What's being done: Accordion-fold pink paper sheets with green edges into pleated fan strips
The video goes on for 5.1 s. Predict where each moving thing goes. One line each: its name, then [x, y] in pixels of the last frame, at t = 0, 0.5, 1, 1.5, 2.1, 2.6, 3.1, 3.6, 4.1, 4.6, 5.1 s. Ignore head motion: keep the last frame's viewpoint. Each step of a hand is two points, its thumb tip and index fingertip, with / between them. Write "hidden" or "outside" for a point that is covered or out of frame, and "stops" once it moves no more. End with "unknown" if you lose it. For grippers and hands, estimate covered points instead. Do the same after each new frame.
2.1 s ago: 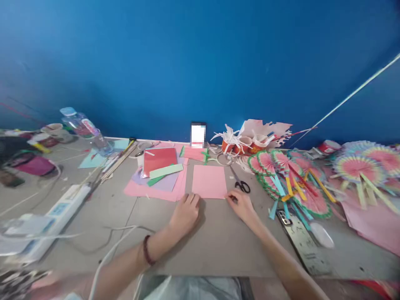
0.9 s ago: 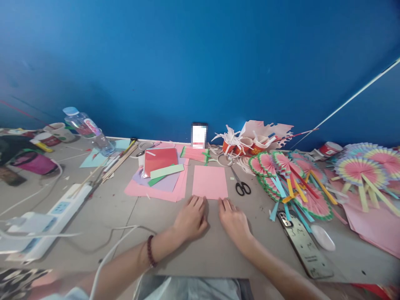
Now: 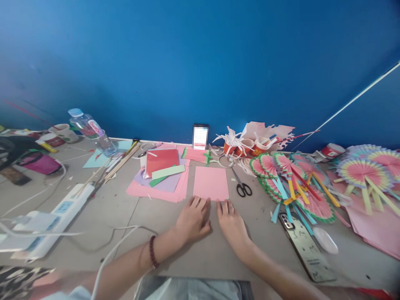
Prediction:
pink paper sheet with green edges: [211, 183] [211, 183] [211, 183] [211, 183] [211, 183] [211, 183] [211, 183] [211, 183] [211, 183] [207, 186] [213, 225]
left hand: [209, 222]/[211, 200] [209, 221]/[211, 204] [204, 213]/[207, 209] [195, 198]/[198, 199] [195, 199]/[196, 201] [193, 204]/[196, 206] [204, 216]/[203, 200] [203, 215]/[204, 204] [201, 198]/[202, 199] [200, 192]/[202, 192] [200, 190]/[200, 189]
right hand: [226, 213]/[219, 201] [228, 213]/[221, 202] [227, 211]/[223, 203] [230, 209]/[224, 204] [230, 209]/[224, 205] [229, 210]/[224, 206] [230, 214]/[222, 203] [229, 202]/[223, 200] [228, 200]/[225, 199] [228, 197]/[227, 198] [235, 197]/[236, 200]

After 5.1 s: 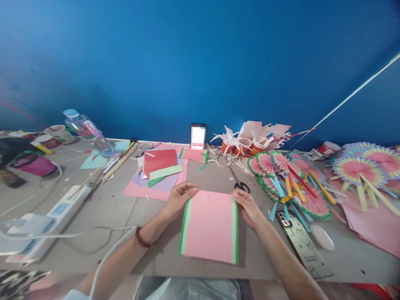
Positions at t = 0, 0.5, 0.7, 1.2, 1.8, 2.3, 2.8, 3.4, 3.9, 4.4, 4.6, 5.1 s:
pink paper sheet with green edges: [211, 224] [208, 220] [208, 220] [210, 219] [211, 204] [205, 185] [205, 185] [207, 184] stops
left hand: [197, 190]/[197, 189] [198, 191]/[198, 190] [197, 191]/[198, 189] [197, 189]/[200, 187] [187, 184]/[187, 175] [204, 206]/[208, 199] [196, 196]/[203, 195] [202, 204]/[207, 202] [196, 198]/[203, 197] [196, 196]/[199, 198] [195, 194]/[198, 196] [198, 196]/[198, 196]
right hand: [232, 195]/[233, 199] [227, 193]/[226, 201] [226, 194]/[226, 199] [227, 194]/[227, 198] [235, 188]/[233, 190] [230, 191]/[231, 187] [221, 199]/[217, 196] [214, 207]/[210, 196] [230, 195]/[226, 195] [225, 198]/[221, 199] [226, 195]/[223, 195] [225, 193]/[222, 195]

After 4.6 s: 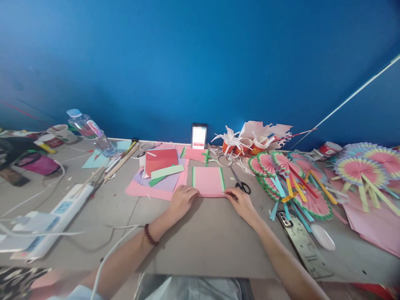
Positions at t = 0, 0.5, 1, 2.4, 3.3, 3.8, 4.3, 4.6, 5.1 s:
left hand: [196, 193]/[199, 196] [199, 195]/[200, 196] [199, 195]/[199, 195] [193, 198]/[197, 199] [193, 203]/[198, 202] [193, 196]/[197, 196] [193, 199]/[196, 199] [191, 203]/[196, 201] [202, 214]/[202, 198]
right hand: [226, 194]/[224, 195] [226, 193]/[223, 194] [226, 194]/[223, 194] [228, 198]/[225, 201] [231, 205]/[221, 199] [228, 198]/[223, 198] [228, 199]/[226, 201] [232, 203]/[224, 198] [230, 207]/[221, 199]

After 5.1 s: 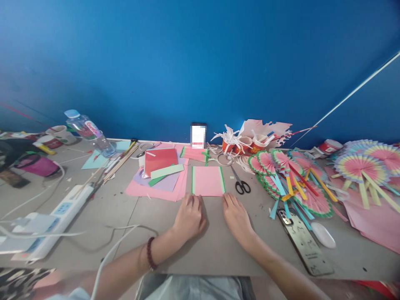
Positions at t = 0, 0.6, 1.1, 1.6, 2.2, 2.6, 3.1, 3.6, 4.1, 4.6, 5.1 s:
pink paper sheet with green edges: [208, 181] [208, 181] [208, 181] [208, 181] [208, 181] [208, 181] [208, 181] [208, 181] [208, 181] [208, 181] [215, 191]
left hand: [202, 213]/[202, 197] [205, 213]/[205, 195] [202, 211]/[205, 198] [197, 199]/[200, 200] [197, 198]/[200, 199] [197, 200]/[200, 201] [204, 215]/[206, 199] [204, 215]/[206, 199] [204, 214]/[205, 199] [198, 204]/[202, 196] [202, 201]/[201, 198]
right hand: [230, 206]/[221, 198] [226, 207]/[219, 197] [226, 207]/[216, 197] [223, 201]/[217, 197] [220, 196]/[219, 197] [221, 197]/[220, 199] [220, 207]/[215, 197] [219, 208]/[215, 197] [220, 208]/[215, 197] [221, 202]/[217, 195] [213, 211]/[210, 210]

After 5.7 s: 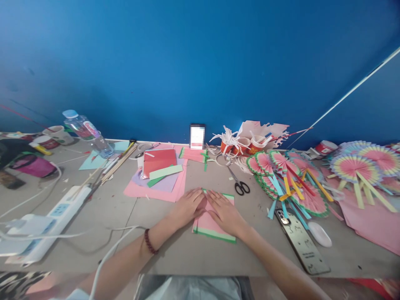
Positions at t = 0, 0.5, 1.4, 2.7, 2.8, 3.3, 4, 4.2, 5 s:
pink paper sheet with green edges: [216, 215] [216, 214] [216, 207] [216, 205] [217, 205] [217, 206] [209, 215] stops
left hand: [204, 208]/[206, 196] [203, 206]/[205, 195] [202, 200]/[206, 189] [196, 220]/[198, 214] [195, 223]/[199, 214] [188, 236]/[200, 219] [191, 198]/[194, 202] [190, 197]/[191, 200] [192, 192]/[195, 195]
right hand: [210, 211]/[205, 195] [210, 211]/[205, 195] [211, 190]/[204, 183] [211, 191]/[202, 183] [211, 190]/[202, 183] [210, 191]/[202, 183] [212, 188]/[213, 188] [213, 188]/[213, 187] [217, 187]/[215, 188]

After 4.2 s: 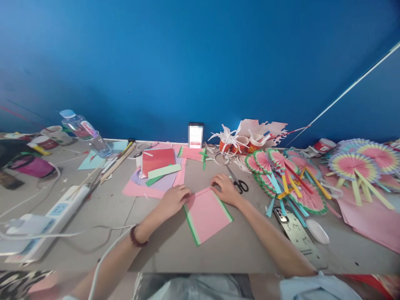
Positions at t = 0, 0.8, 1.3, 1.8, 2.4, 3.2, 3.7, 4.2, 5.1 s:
pink paper sheet with green edges: [207, 213] [206, 211] [206, 208] [199, 168] [200, 178] stops
left hand: [188, 196]/[189, 199] [190, 191]/[193, 194] [188, 187]/[192, 190] [185, 186]/[190, 183] [192, 193]/[199, 194] [199, 189]/[200, 189] [198, 188]/[201, 187] [197, 187]/[200, 188] [199, 188]/[199, 190]
right hand: [211, 187]/[211, 186] [215, 186]/[213, 187] [215, 184]/[215, 184] [223, 180]/[218, 181] [215, 190]/[213, 191] [217, 185]/[215, 187] [217, 186]/[214, 187] [218, 189]/[213, 190] [219, 198]/[212, 194]

